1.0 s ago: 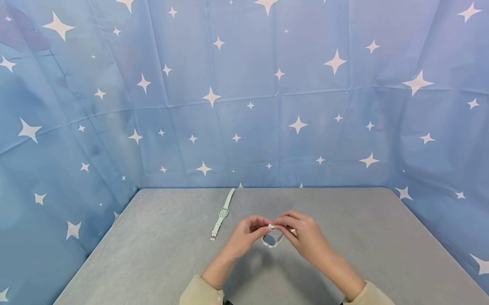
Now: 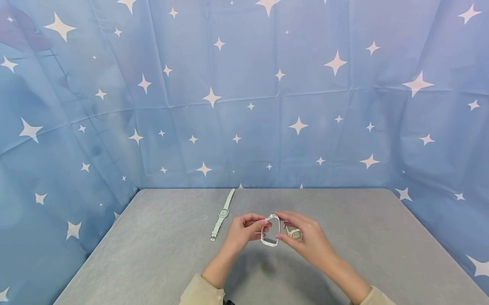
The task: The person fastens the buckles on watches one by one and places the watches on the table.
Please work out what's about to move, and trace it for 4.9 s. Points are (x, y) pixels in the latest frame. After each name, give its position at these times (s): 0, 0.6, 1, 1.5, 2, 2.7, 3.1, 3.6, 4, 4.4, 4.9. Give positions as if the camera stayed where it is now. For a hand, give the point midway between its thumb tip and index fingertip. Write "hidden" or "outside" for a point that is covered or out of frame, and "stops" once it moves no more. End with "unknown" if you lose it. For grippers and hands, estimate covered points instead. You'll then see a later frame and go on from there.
white watch with square face: (270, 232) (269, 229) (270, 229) (271, 229) (273, 225) (271, 223) (267, 222) (263, 224) (262, 234) stops
left hand: (273, 222) (272, 220) (272, 221) (273, 222) (274, 221) (271, 223) (269, 223) (266, 228) (262, 242) (258, 242) (250, 235)
right hand: (282, 226) (281, 229) (281, 229) (283, 227) (285, 222) (283, 218) (279, 217) (274, 222) (269, 231) (271, 233) (276, 231)

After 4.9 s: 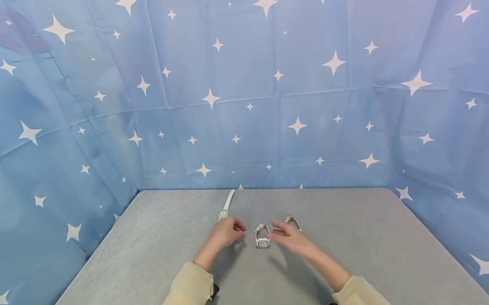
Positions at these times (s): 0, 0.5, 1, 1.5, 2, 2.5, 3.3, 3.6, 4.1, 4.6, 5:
pale mint green watch: (223, 213) (223, 213) (223, 213) (222, 215) (225, 217) (226, 212) (243, 209) (252, 213) (253, 221) (254, 228) (247, 228)
left hand: (250, 235) (238, 229) (225, 225) (223, 228) (228, 224) (230, 217) (245, 208) (254, 215) (257, 217) (256, 220) (248, 214)
right hand: (276, 231) (278, 230) (278, 232) (278, 233) (278, 234) (275, 232) (263, 224) (259, 228) (264, 230) (260, 236) (265, 236)

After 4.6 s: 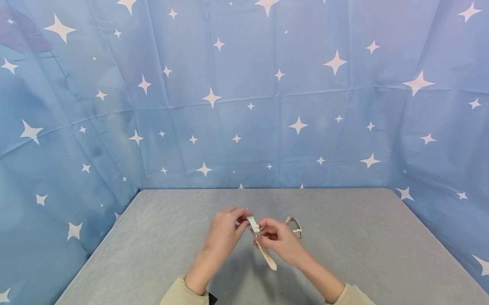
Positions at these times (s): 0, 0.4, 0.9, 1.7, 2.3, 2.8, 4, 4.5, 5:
left hand: (256, 220) (249, 214) (252, 208) (258, 210) (260, 210) (261, 212) (266, 227) (264, 235) (268, 236)
right hand: (261, 235) (265, 236) (275, 218) (268, 221) (266, 223) (265, 224) (265, 227) (274, 229) (272, 223)

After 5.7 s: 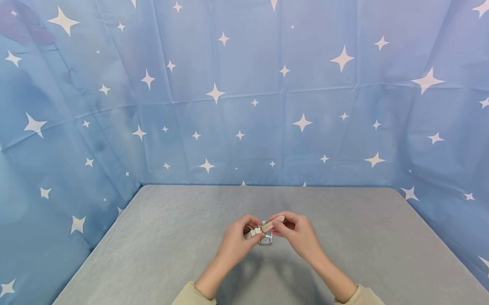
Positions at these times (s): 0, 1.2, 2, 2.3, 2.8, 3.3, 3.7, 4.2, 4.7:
right hand: (276, 222) (272, 228) (275, 225) (271, 230) (273, 234) (277, 227) stops

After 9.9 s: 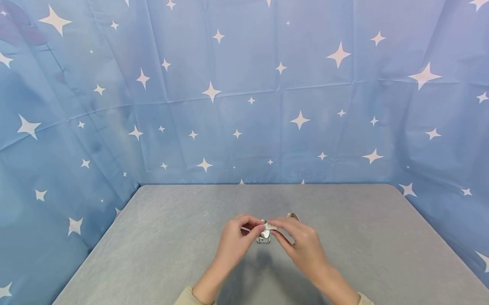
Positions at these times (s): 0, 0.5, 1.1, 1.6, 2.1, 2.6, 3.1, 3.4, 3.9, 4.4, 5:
left hand: (271, 227) (269, 233) (262, 233) (270, 232) (266, 232) (267, 231) (276, 231) (275, 230) (274, 230) (275, 234) (276, 234)

